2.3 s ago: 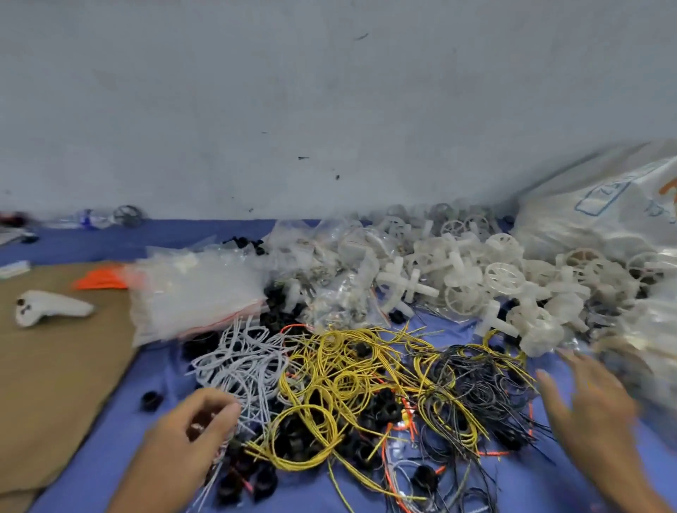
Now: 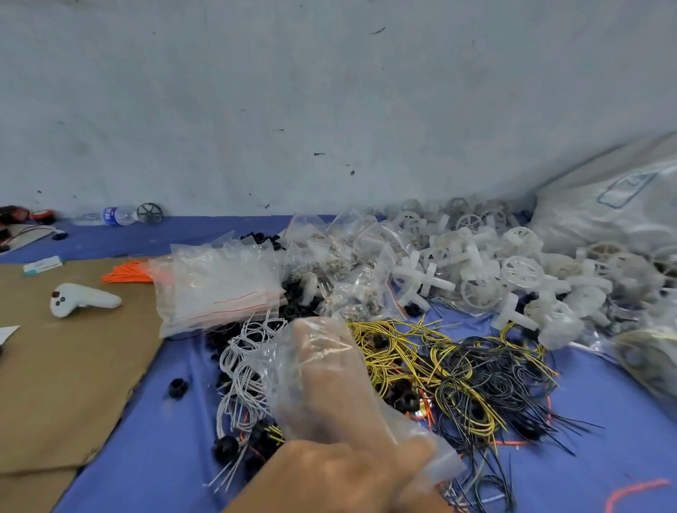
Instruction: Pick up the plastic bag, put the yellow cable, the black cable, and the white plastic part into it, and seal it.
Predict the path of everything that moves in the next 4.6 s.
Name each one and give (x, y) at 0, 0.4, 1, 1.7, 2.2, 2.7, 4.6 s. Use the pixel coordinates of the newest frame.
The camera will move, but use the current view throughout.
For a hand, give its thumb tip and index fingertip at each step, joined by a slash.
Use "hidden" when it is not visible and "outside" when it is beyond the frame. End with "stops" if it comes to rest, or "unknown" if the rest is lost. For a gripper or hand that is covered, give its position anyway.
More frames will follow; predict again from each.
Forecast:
clear zip bag with red seal: hidden (311, 357) (300, 348) (316, 350) (292, 349) (302, 373) (327, 387)
coiled yellow cable: hidden hidden (411, 344) (423, 367) (337, 364) (298, 376) hidden

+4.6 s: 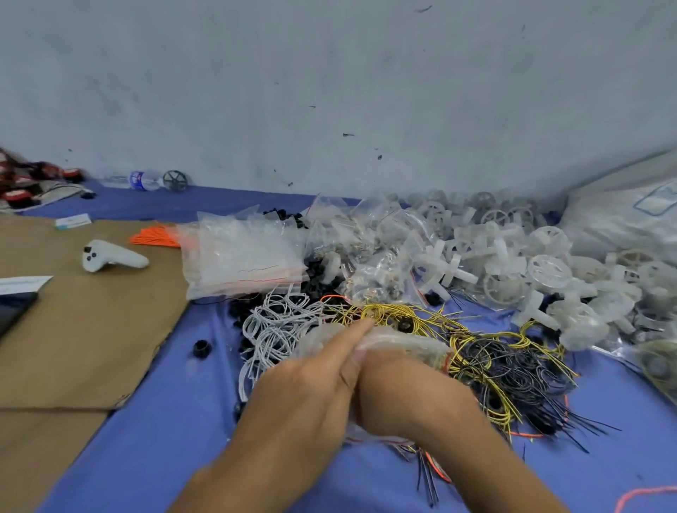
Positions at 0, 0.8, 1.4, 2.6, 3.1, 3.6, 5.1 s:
clear zip bag with red seal: (370, 354) (196, 327) (232, 335) (317, 391) (339, 316) (344, 315) hidden
coiled yellow cable: hidden (187, 379) (216, 390) (261, 419) (315, 394) (305, 364) hidden
left hand: (358, 358)/(388, 310) (107, 252)/(140, 234) (180, 270)/(214, 239) (378, 444)/(409, 380) (291, 226)/(315, 224) (317, 251)/(335, 245) unknown
right hand: (335, 392)/(324, 382) (309, 309)/(298, 294) (349, 252)/(345, 254) unknown

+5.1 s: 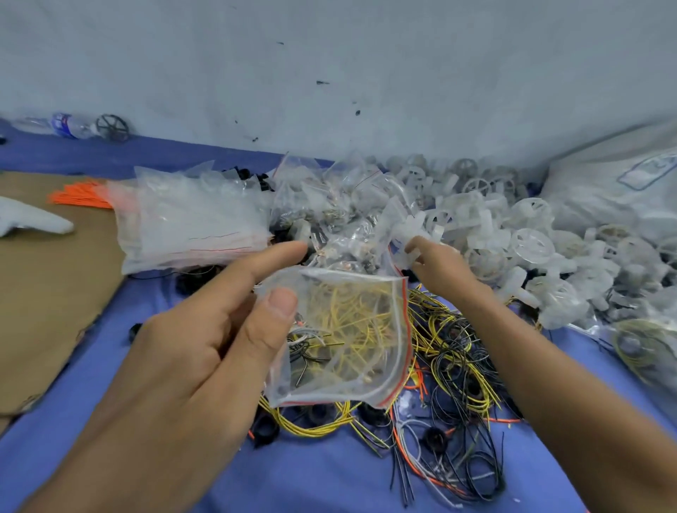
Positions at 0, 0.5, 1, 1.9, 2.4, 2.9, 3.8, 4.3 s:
clear zip bag with red seal: hidden (344, 341) (328, 370) (316, 298) (317, 371) (319, 427) (316, 353) (313, 352)
white plastic wheel: (413, 235) (487, 237) (321, 327) hidden hidden hidden hidden hidden
white plastic wheel: hidden hidden (446, 277) (421, 233) (503, 240) (328, 435) (309, 407) (298, 404)
right hand: (418, 262)/(409, 249) (535, 220)/(502, 235) (316, 346)/(298, 278) (424, 237)/(412, 234) (602, 290)/(511, 244) (354, 386)/(325, 386) (384, 245)/(379, 216) (397, 232)/(398, 238)

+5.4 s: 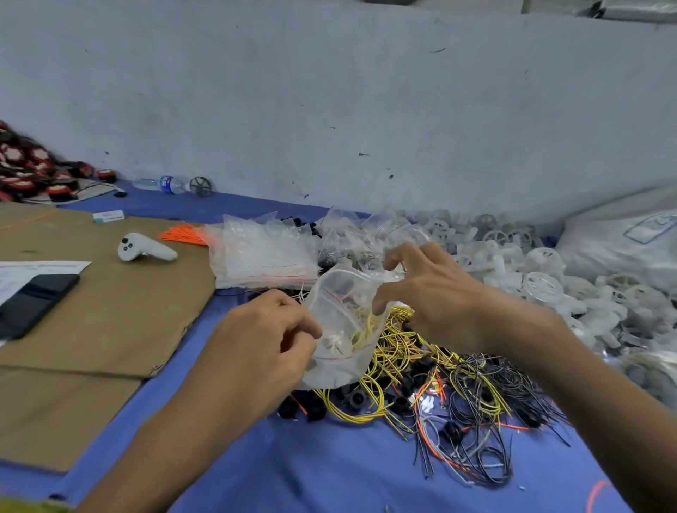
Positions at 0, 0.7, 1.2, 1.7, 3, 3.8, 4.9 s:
clear zip bag with red seal: (341, 328) (381, 361) (388, 375) (394, 386) (386, 389) (402, 400) (397, 386)
coiled yellow cable: hidden (360, 436) (363, 439) (356, 441) (355, 445) (370, 446) (360, 435)
black cable: hidden (392, 437) (401, 447) (406, 457) (396, 462) (413, 475) (408, 460)
white plastic wheel: hidden (370, 418) (382, 432) (385, 437) (377, 438) (394, 445) (384, 432)
white plastic wheel: (334, 349) (375, 396) (371, 404) (372, 405) (371, 406) (390, 418) (379, 406)
small packet of metal parts: hidden (393, 341) (393, 346) (401, 359) (399, 365) (419, 370) (406, 355)
left hand: (305, 330)/(326, 337) (332, 284)/(333, 286) (335, 296)/(340, 285) (341, 305)/(346, 294) (404, 336)/(397, 311) (414, 335)/(403, 332) (353, 311)/(350, 319)
right hand: (417, 307)/(367, 304) (433, 289)/(456, 294) (441, 318)/(461, 310) (350, 309)/(354, 308) (423, 336)/(437, 339) (464, 346)/(464, 354) (396, 420)/(396, 390)

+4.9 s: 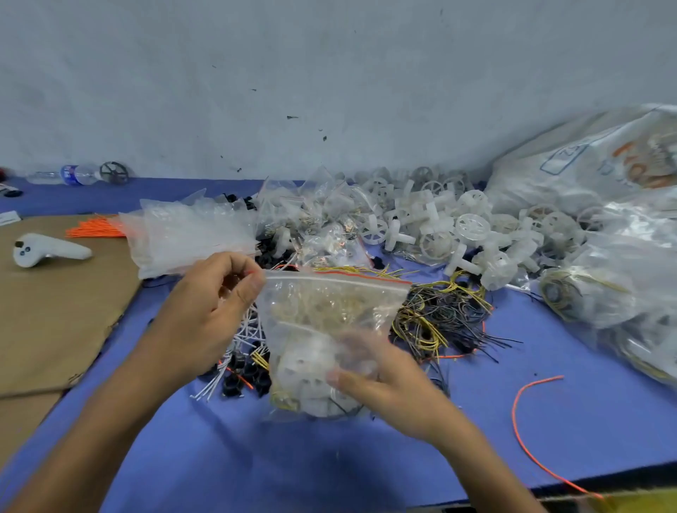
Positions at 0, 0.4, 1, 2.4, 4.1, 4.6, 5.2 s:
clear zip bag with red seal: (328, 341) (475, 325) outside hidden hidden hidden hidden
coiled yellow cable: (291, 393) (426, 372) hidden hidden hidden hidden hidden
black cable: (341, 406) (461, 393) hidden hidden hidden hidden hidden
white plastic wheel: (315, 386) (463, 362) hidden hidden hidden hidden hidden
white plastic wheel: (309, 362) (460, 338) hidden hidden hidden hidden hidden
small packet of metal parts: (330, 309) (490, 290) hidden hidden hidden hidden hidden
clear zip bag with red seal: (193, 238) (193, 238) (193, 238) (213, 229) (259, 268) (266, 263) (276, 256)
right hand: (329, 373)/(328, 344) (504, 317)/(504, 348) (587, 245)/(593, 234) (387, 314)/(381, 316) (336, 336)/(312, 324) unknown

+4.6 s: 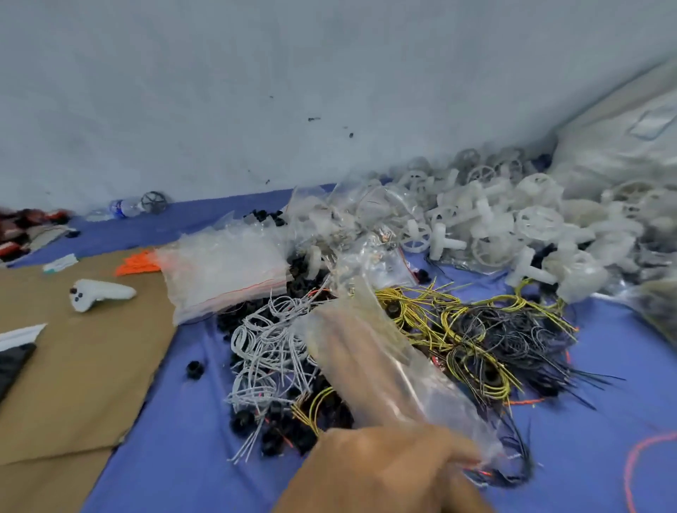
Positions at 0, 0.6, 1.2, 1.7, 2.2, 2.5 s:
clear zip bag with red seal: (282, 328) (289, 323) (287, 315) (295, 310) (323, 306) (309, 303)
coiled yellow cable: hidden (378, 305) (379, 282) (348, 325) hidden hidden

